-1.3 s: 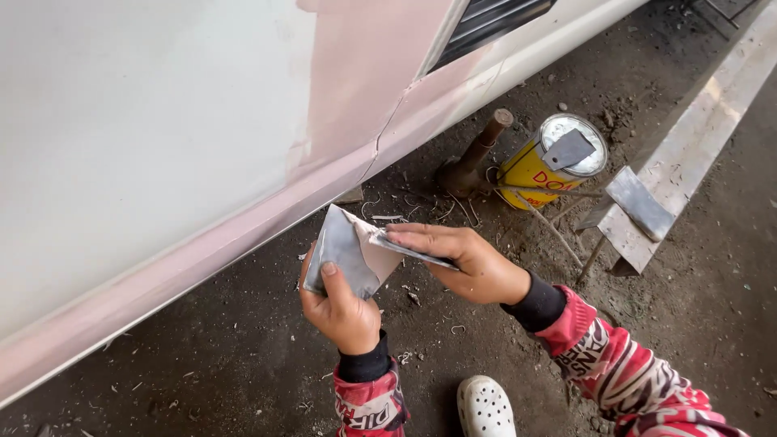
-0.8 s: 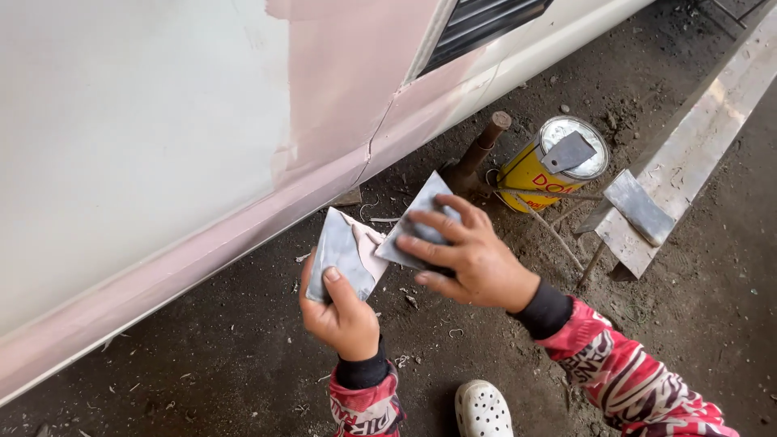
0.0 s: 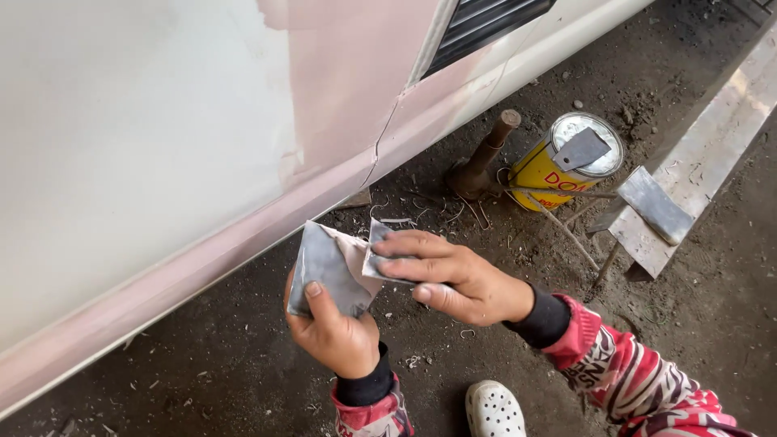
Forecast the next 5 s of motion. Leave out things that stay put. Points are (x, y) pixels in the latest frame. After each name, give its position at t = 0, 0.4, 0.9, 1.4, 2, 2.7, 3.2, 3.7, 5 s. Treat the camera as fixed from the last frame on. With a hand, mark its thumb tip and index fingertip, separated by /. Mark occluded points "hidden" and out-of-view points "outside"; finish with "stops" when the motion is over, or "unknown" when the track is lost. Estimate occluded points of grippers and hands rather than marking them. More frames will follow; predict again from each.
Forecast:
metal putty spreader with pink filler: (333, 267) (331, 264) (311, 275) (323, 269) (326, 267) (324, 271) (310, 266) (318, 269) (308, 276)
gray metal putty spreader: (391, 255) (429, 206) (434, 124) (419, 125) (433, 93) (379, 261) (375, 272) (404, 167) (350, 276)
left hand: (309, 281)/(303, 258) (303, 285)/(295, 265) (289, 298)/(277, 277) (298, 287)/(290, 267) (299, 283)/(295, 262) (300, 284)/(298, 258) (301, 298)/(268, 282) (303, 294)/(284, 272) (295, 299)/(279, 279)
right hand: (419, 289)/(384, 263) (430, 259)/(400, 234) (423, 170)/(413, 137) (398, 168)/(387, 139) (409, 139)/(393, 107) (398, 301)/(366, 274) (385, 283)/(368, 253) (415, 174)/(412, 143) (371, 292)/(352, 259)

